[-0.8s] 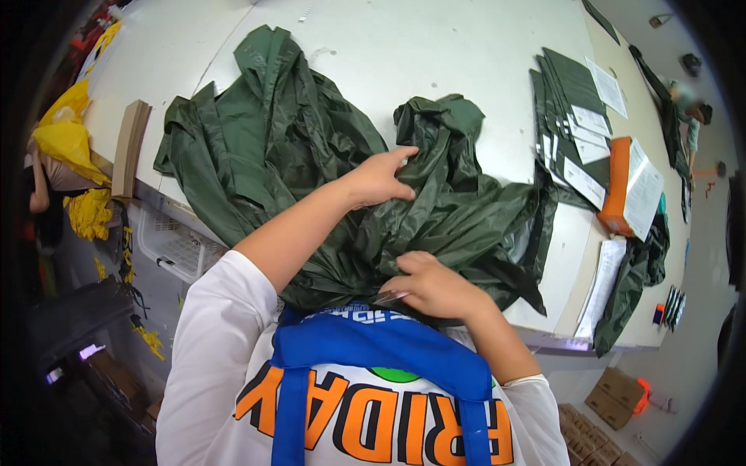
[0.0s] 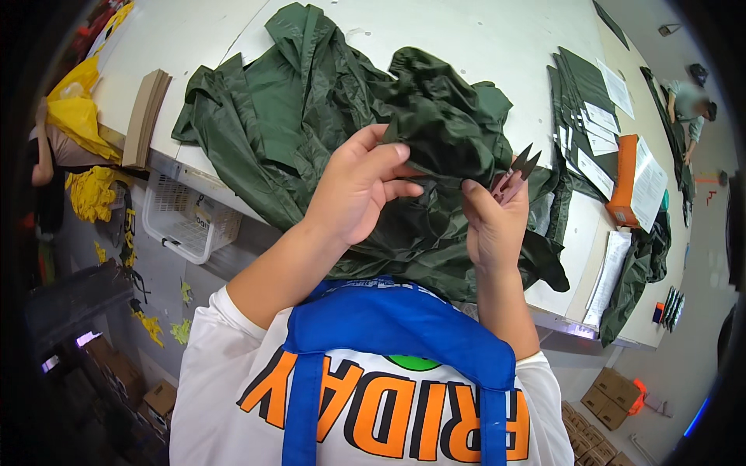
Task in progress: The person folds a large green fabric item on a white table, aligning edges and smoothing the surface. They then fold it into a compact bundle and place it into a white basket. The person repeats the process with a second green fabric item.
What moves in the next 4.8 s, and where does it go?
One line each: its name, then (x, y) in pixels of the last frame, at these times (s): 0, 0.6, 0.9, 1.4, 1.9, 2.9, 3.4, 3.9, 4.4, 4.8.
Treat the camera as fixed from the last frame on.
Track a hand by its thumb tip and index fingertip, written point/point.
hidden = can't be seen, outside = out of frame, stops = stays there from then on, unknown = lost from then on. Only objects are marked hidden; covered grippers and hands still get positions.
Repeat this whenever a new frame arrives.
dark green fabric garment: (420, 192) (434, 193) (425, 196) (427, 183) (461, 189) (464, 161) (487, 183) (493, 207) (487, 218) (490, 219)
small thread snips: (514, 174) (537, 158) (476, 252) (512, 147) (614, 112) (529, 118) (548, 185) (559, 181) (539, 220) (554, 203)
left hand: (401, 147)/(411, 136) (418, 160)/(435, 146) (414, 172)/(426, 148) (419, 246)/(445, 233) (440, 173)/(439, 126) (463, 134)/(457, 131) (478, 107)/(504, 112) (498, 129)/(515, 128) (517, 149)/(513, 139) (520, 151)/(517, 147)
right hand: (468, 183)/(489, 153) (499, 162)/(506, 142) (477, 232)/(468, 212) (484, 169)/(489, 161) (605, 111)/(601, 101) (517, 115)/(522, 112) (536, 172)/(538, 158) (528, 171)/(543, 154) (515, 207)/(527, 189) (523, 189)/(536, 167)

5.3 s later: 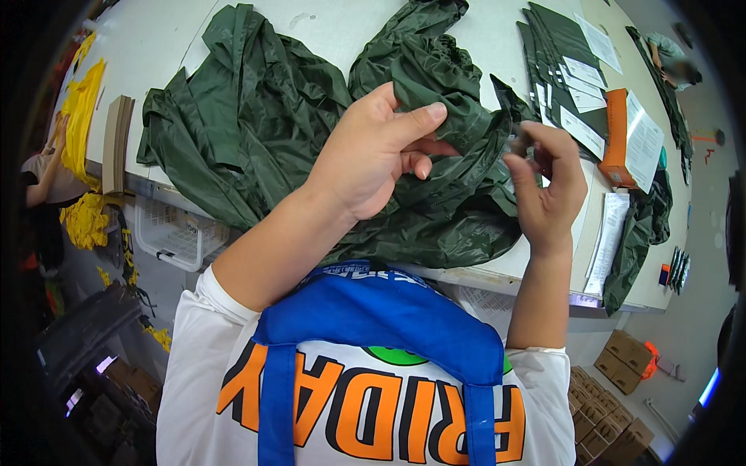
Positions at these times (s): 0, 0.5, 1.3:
small thread snips: (521, 146) (480, 152) (487, 166)
left hand: (440, 104)/(445, 101) (443, 110)/(442, 110) (451, 122)/(456, 114)
right hand: (499, 160)/(522, 131) (478, 168)/(492, 142) (474, 179)/(493, 154)

